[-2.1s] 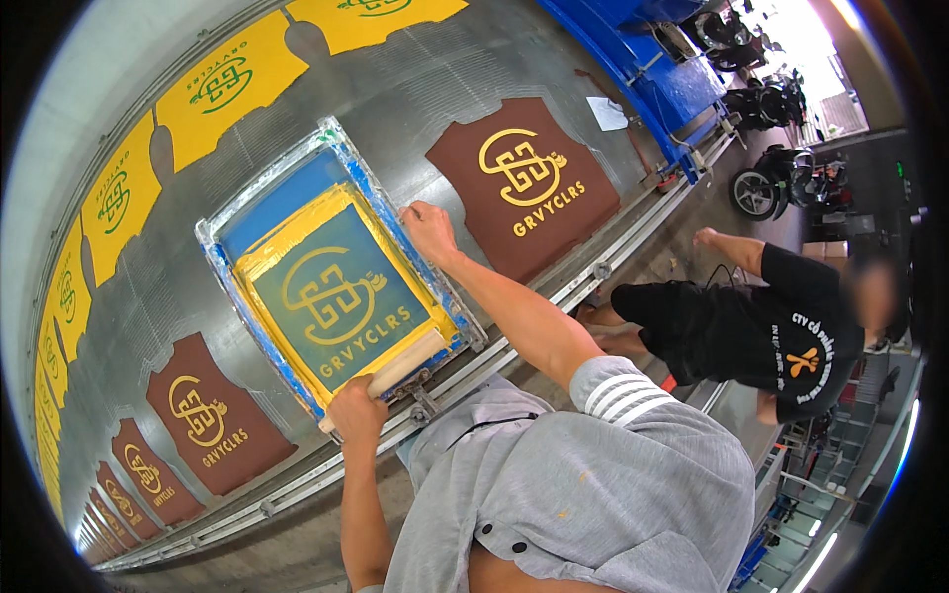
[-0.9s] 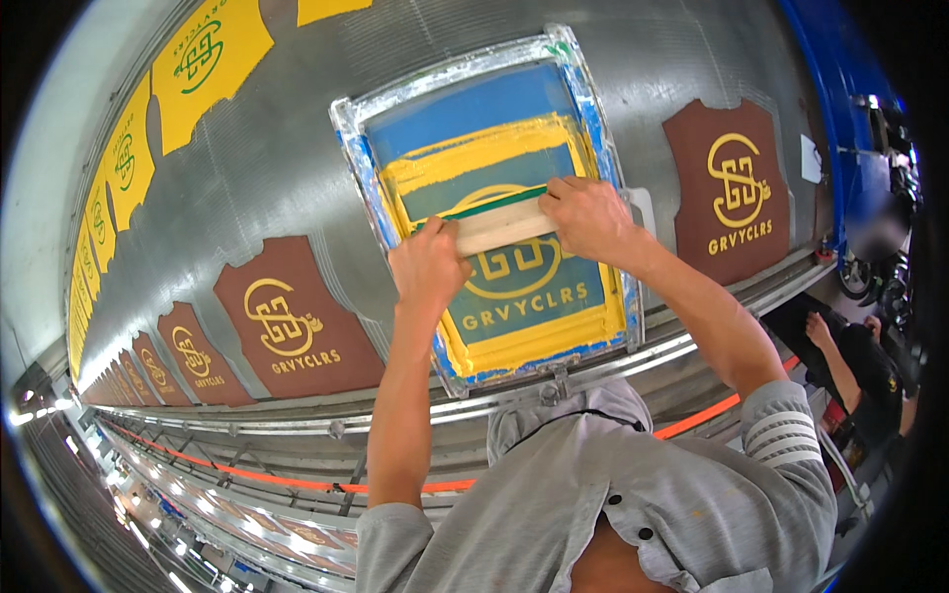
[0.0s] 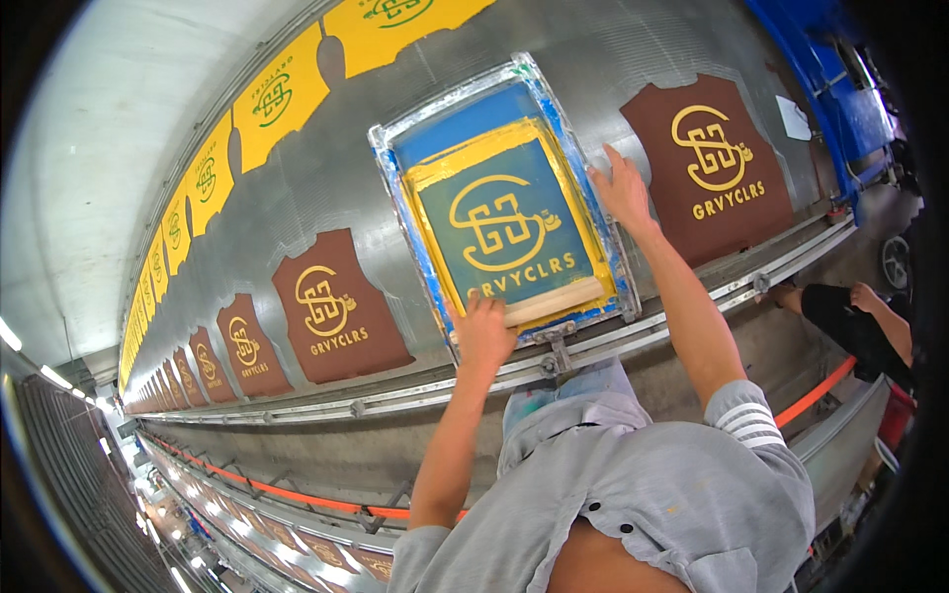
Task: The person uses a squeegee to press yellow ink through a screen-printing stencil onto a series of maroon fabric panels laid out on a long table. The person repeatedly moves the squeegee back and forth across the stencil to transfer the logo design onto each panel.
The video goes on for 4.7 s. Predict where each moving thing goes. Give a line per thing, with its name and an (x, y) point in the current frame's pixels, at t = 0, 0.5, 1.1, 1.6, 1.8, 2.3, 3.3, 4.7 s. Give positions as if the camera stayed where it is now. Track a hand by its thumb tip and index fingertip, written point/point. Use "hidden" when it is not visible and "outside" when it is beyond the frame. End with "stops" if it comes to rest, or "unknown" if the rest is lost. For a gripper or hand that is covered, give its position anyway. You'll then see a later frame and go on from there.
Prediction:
blue screen-printing frame: (501, 215) (406, 240) (360, 277) (349, 283) (349, 283) (349, 283) (356, 282) (272, 324)
wooden squeegee with green blade: (534, 307) (437, 339) (371, 365) (361, 318) (332, 269) (332, 283) (372, 362) (269, 354)
left hand: (512, 322)/(503, 304) (418, 354)/(419, 339) (350, 376)/(355, 362) (335, 329)/(337, 320) (314, 281)/(318, 275) (314, 306)/(316, 290) (358, 372)/(358, 360) (262, 359)/(265, 350)
right hand: (590, 169)/(603, 154) (497, 201)/(482, 201) (399, 244)/(407, 243) (354, 267)/(365, 241) (356, 261)/(356, 251) (359, 281)/(356, 275) (400, 238)/(412, 231) (261, 336)/(266, 327)

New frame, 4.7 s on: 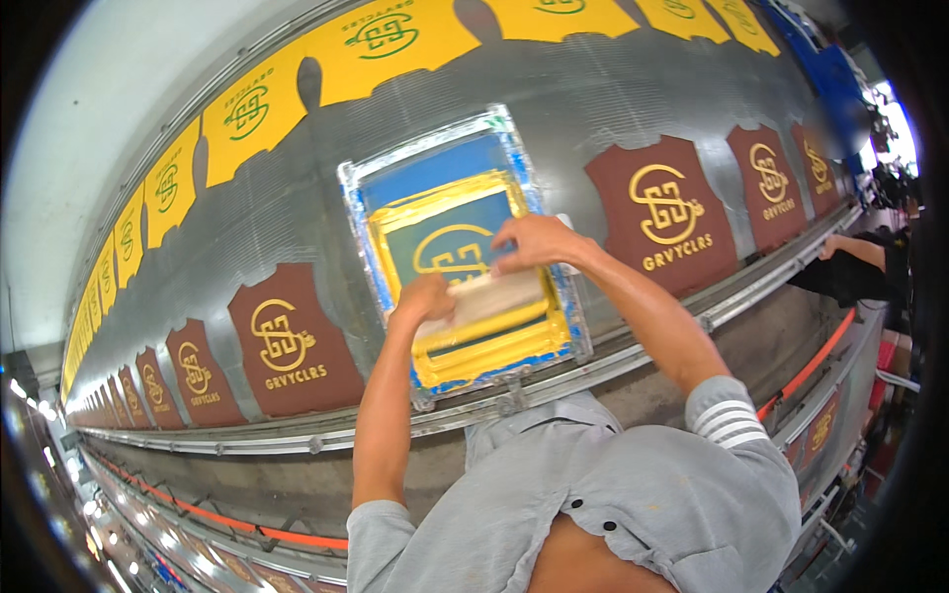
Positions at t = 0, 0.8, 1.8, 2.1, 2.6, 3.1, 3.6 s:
blue screen-printing frame: (463, 259) (463, 259) (448, 258) (327, 299) (308, 313) stops
wooden squeegee with green blade: (483, 299) (470, 293) (475, 363) (352, 391) (321, 401) (309, 363) (276, 292)
left hand: (447, 314)/(443, 302) (431, 321)/(434, 296) (447, 378)/(450, 361) (336, 405)/(333, 392) (301, 414)/(305, 403) (283, 376)/(288, 356) (256, 302)/(258, 299)
right hand: (507, 258)/(502, 249) (520, 286)/(515, 278) (539, 209)/(539, 206) (387, 270)/(391, 266) (353, 286)/(359, 281) (319, 298)/(322, 275) (306, 282)/(304, 276)

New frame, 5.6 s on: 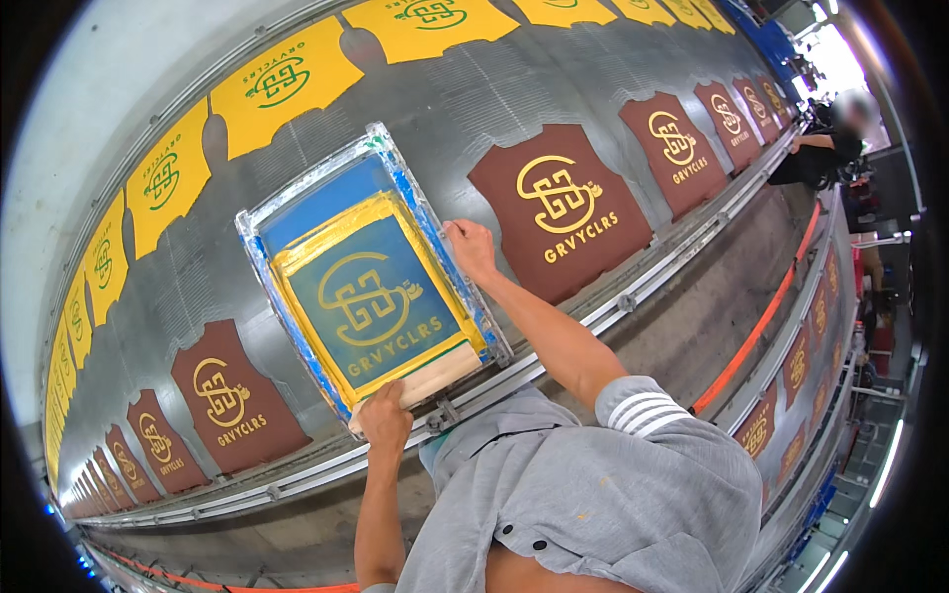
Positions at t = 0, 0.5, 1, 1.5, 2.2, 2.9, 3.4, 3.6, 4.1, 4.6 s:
blue screen-printing frame: (371, 282) (367, 289) (360, 292) (360, 292) (360, 292) (308, 323) (242, 372) (251, 364) (234, 376) (234, 376)
wooden squeegee with green blade: (423, 382) (407, 367) (388, 323) (345, 268) (406, 379) (347, 403) (278, 457) (275, 436) (224, 372) (217, 373)
left hand: (397, 403)/(400, 382) (383, 389)/(386, 376) (354, 340)/(361, 327) (316, 300)/(316, 289) (383, 411)/(379, 392) (325, 422)/(326, 406) (267, 472)/(265, 455) (259, 446)/(260, 436) (212, 385)/(213, 375) (204, 390)/(203, 378)
right hand: (448, 222)/(448, 226) (444, 223)/(447, 226) (401, 271)/(402, 262) (388, 251)/(380, 246) (440, 379)/(432, 359) (376, 257)/(383, 257) (284, 326)/(290, 324) (283, 323)/(291, 318) (238, 362)/(242, 356) (239, 366)/(235, 360)

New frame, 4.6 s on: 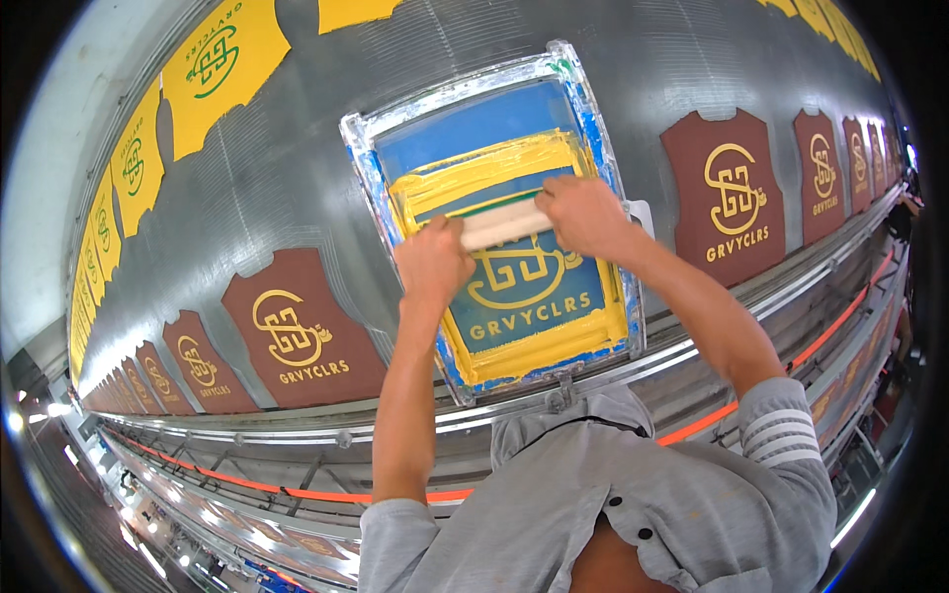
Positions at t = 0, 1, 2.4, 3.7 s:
blue screen-printing frame: (497, 230) (503, 219) (314, 285) (290, 306)
wooden squeegee with green blade: (501, 222) (537, 326) (340, 370) (303, 340)
left hand: (455, 248)/(457, 228) (513, 344)/(509, 333) (317, 383)/(321, 367) (282, 355)/(283, 337)
right hand: (563, 219)/(554, 209) (617, 188)/(622, 167) (380, 249)/(387, 241) (337, 341)/(333, 336)

